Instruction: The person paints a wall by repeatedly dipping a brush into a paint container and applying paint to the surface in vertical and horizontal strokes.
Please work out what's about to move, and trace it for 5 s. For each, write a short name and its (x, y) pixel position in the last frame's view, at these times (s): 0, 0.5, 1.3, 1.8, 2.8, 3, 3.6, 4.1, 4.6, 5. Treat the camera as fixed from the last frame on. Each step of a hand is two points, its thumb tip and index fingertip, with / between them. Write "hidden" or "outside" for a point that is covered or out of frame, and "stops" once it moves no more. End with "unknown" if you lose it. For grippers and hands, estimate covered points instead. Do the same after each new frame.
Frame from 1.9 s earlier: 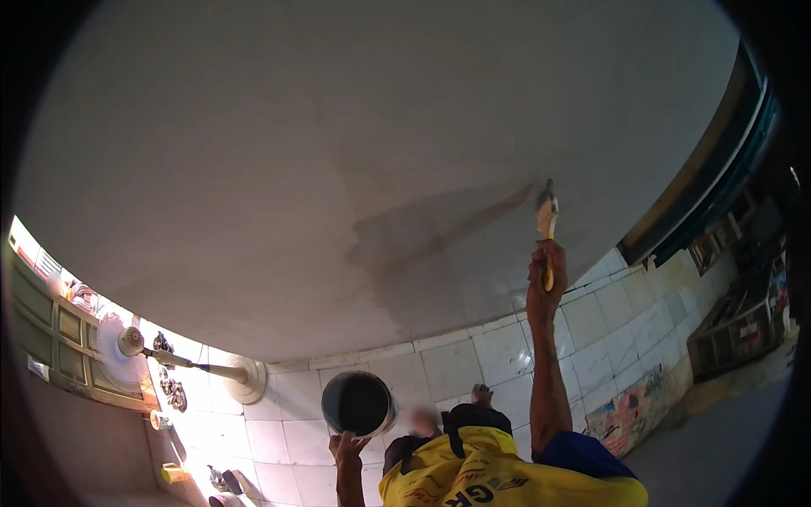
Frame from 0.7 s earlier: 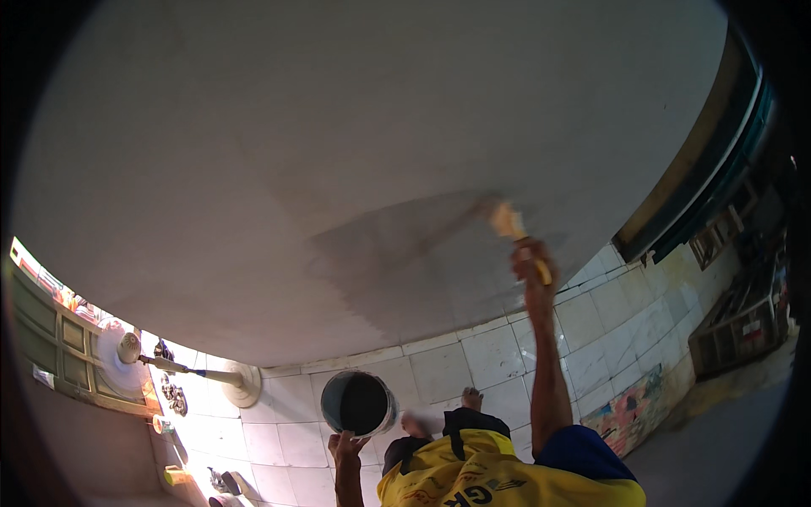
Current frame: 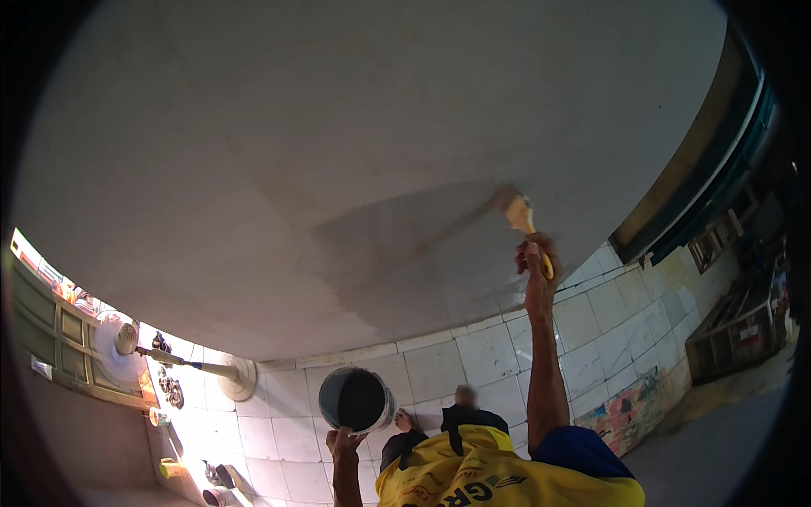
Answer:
paintbrush with yellow handle: (528, 231) (382, 271) (383, 264) (316, 280) (338, 290) (443, 261) (406, 281) (331, 317) (353, 299) (441, 279)
small bucket of gray paint: (355, 399) (355, 406) (335, 408) (327, 408) (325, 409) (324, 408) (327, 404) (325, 415) (325, 410) (329, 406)
left hand: (347, 427)/(344, 429) (348, 433)/(345, 435) (330, 434)/(329, 437) (321, 434)/(320, 437) (317, 434)/(317, 436) (317, 433)/(317, 436) (319, 429)/(319, 432) (317, 438)/(315, 441) (315, 434)/(315, 438) (320, 433)/(318, 434)
right hand: (533, 247)/(526, 239) (396, 291)/(393, 281) (390, 288)/(388, 280) (308, 306)/(306, 293) (337, 313)/(338, 308) (427, 282)/(429, 279) (393, 307)/(394, 303) (337, 342)/(335, 332) (354, 325)/(353, 315) (422, 301)/(425, 294)

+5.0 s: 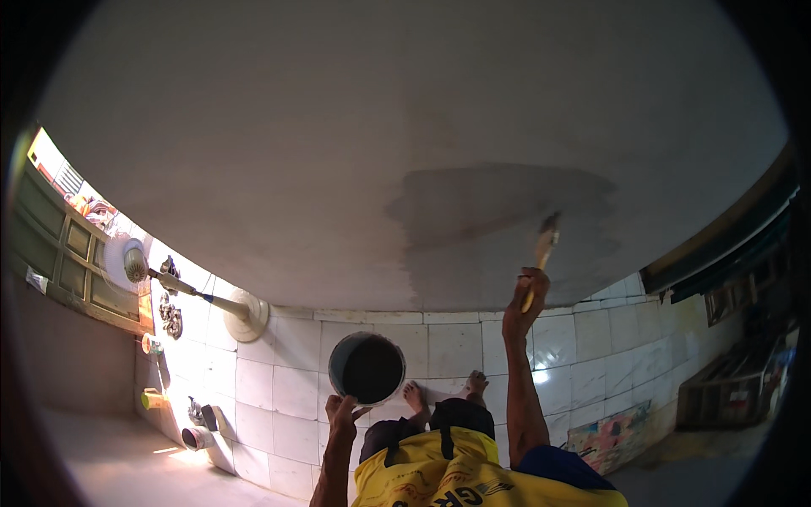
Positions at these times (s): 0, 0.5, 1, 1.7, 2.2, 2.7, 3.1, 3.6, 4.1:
paintbrush with yellow handle: (541, 260) (401, 334) (408, 359) (474, 332) (505, 187) (427, 209) (542, 215) (492, 179) (352, 159)
small bucket of gray paint: (367, 369) (376, 362) (408, 358) (424, 339) (410, 334) (378, 359) (362, 361) (359, 360) (356, 362)
left hand: (353, 397)/(348, 396) (364, 389)/(356, 391) (392, 385)/(383, 385) (407, 371)/(399, 373) (395, 368)/(389, 370) (366, 390)/(359, 391) (353, 390)/(347, 391) (346, 390)/(341, 391) (345, 389)/(339, 391)
right hand: (518, 277)/(520, 271) (405, 339)/(408, 329) (406, 361)/(408, 351) (494, 325)/(481, 326) (518, 209)/(518, 195) (417, 240)/(415, 223) (523, 228)/(524, 219) (478, 203)/(477, 190) (371, 185)/(367, 165)

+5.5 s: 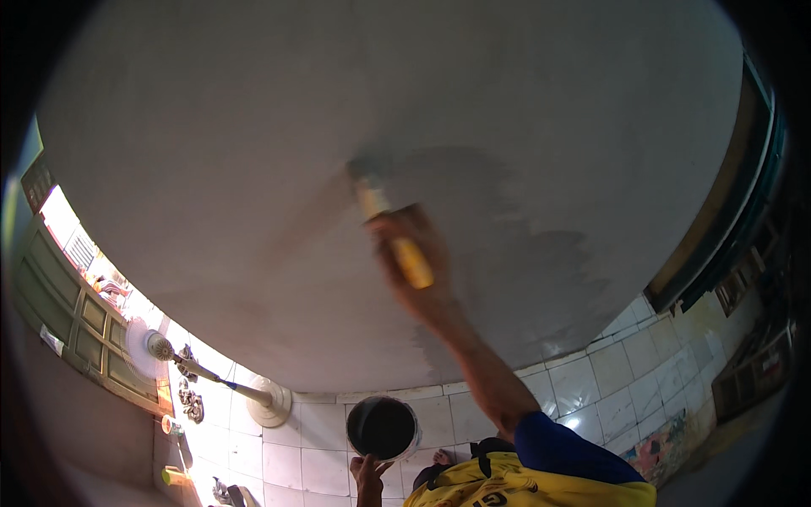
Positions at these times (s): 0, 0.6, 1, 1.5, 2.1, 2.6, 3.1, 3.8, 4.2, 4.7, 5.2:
paintbrush with yellow handle: (384, 221) (382, 217) (501, 269) (513, 290) (540, 279) (456, 290) (503, 283) (518, 280) (600, 254) (522, 269) (493, 137)
small bucket of gray paint: (383, 428) (385, 429) (384, 432) (379, 436) (379, 434) (393, 426) (408, 427) (452, 426) (462, 438) (457, 436) (452, 422)
left hand: (377, 453)/(371, 456) (376, 453)/(370, 457) (373, 455)/(369, 459) (367, 460)/(362, 464) (368, 459)/(363, 461) (382, 452)/(377, 455) (397, 453)/(391, 457) (456, 453)/(449, 459) (465, 461)/(460, 468) (465, 463)/(456, 468) (453, 446)/(446, 454)
right hand: (394, 234)/(393, 221) (396, 236)/(391, 223) (488, 286)/(487, 274) (496, 302)/(496, 292) (537, 291)/(534, 290) (466, 305)/(465, 295) (501, 299)/(500, 287) (523, 289)/(526, 278) (591, 264)/(591, 258) (523, 282)/(526, 270) (493, 143)/(484, 129)

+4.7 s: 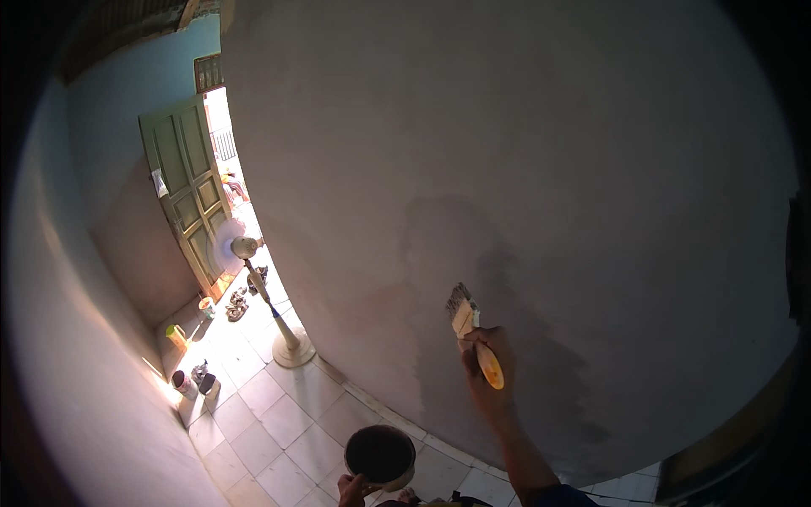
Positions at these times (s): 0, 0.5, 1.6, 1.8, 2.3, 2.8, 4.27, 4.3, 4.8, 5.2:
paintbrush with yellow handle: (473, 335) (441, 201) (399, 40) (409, 199) (394, 29) (422, 4) (517, 252) (470, 233) (551, 261) (475, 210)
small bucket of gray paint: (380, 458) (387, 445) (396, 440) (393, 438) (391, 438) (399, 436) (381, 415) (381, 413) (374, 409) (372, 408)
left hand: (364, 479)/(356, 478) (368, 460)/(360, 463) (378, 450)/(375, 455) (376, 449)/(375, 454) (375, 451)/(374, 455) (377, 440)/(376, 444) (358, 413)/(353, 418) (358, 412)/(353, 416) (351, 408)/(346, 413) (348, 410)/(345, 412)
right hand: (470, 347)/(473, 336) (435, 204)/(439, 194) (400, 53)/(403, 49) (415, 205)/(413, 198) (399, 35)/(404, 27) (412, 1)/outside (502, 264)/(509, 250) (478, 254)/(483, 240) (534, 261)/(542, 245) (471, 220)/(475, 202)

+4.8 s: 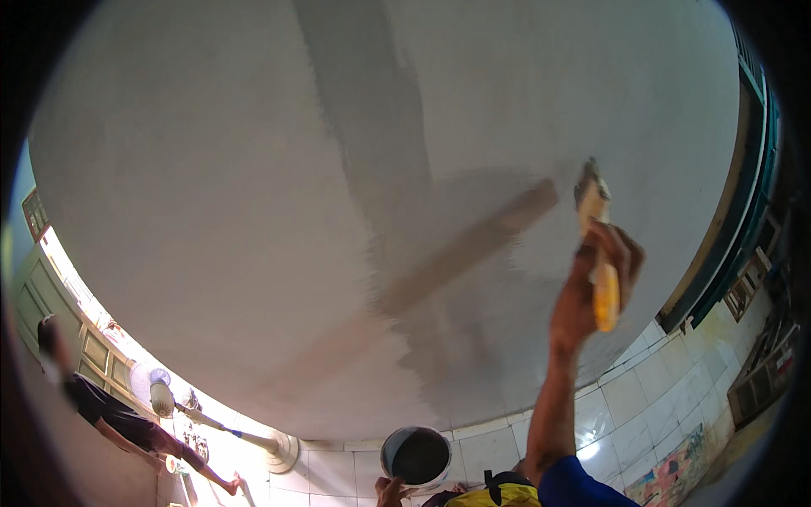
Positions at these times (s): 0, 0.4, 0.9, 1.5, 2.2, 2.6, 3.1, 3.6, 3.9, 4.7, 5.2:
paintbrush with yellow handle: (597, 234) (499, 222) (361, 248) (345, 213) (482, 168) (378, 265) (510, 249) (596, 207) (476, 269) (611, 263) (590, 289)
left hand: (398, 474)/(396, 480) (397, 477)/(394, 480) (392, 475)/(393, 479) (396, 474)/(397, 481) (395, 477)/(395, 483) (392, 477)/(394, 484) (400, 491)/(392, 485) (400, 476)/(400, 483) (396, 474)/(393, 482) (401, 479)/(400, 484) (395, 485)/(392, 490)
right hand: (573, 242)/(581, 223) (494, 236)/(500, 211) (374, 261)/(375, 228) (361, 224)/(352, 194) (469, 167)/(480, 140) (384, 286)/(380, 260) (500, 267)/(508, 246) (573, 210)/(582, 193) (481, 279)/(489, 261) (599, 267)/(604, 257) (577, 299)/(584, 288)

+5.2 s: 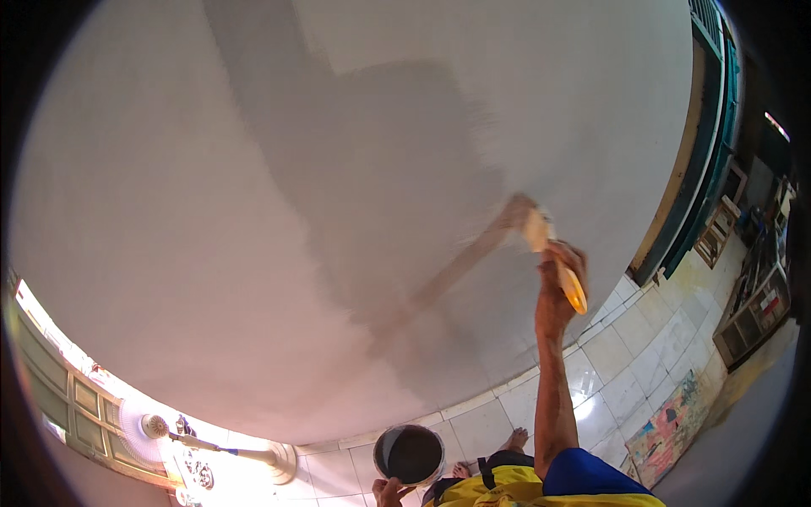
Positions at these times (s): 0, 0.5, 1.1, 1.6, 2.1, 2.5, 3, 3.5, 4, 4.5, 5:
paintbrush with yellow handle: (550, 251) (503, 277) (511, 287) (491, 303) (506, 249) (505, 150) (382, 277) (365, 331) (379, 346) (303, 142) (483, 290)
small bucket of gray paint: (408, 456) (407, 456) (408, 458) (408, 461) (409, 461) (412, 459) (411, 470) (423, 469) (455, 474) (463, 483) (448, 491)
left hand: (393, 476)/(392, 482) (395, 480)/(390, 483) (396, 481)/(390, 484) (400, 484)/(395, 487) (400, 486)/(394, 489) (401, 485)/(395, 487) (405, 494)/(401, 497) (425, 493)/(420, 497) (461, 498)/(455, 503) (470, 504)/outside outside
right hand: (538, 263)/(543, 251) (498, 288)/(500, 273) (511, 300)/(511, 288) (494, 327)/(489, 314) (509, 284)/(495, 271) (489, 208)/(474, 187) (400, 297)/(378, 287) (381, 335)/(368, 327) (384, 357)/(374, 353) (336, 169)/(324, 158) (489, 294)/(482, 284)

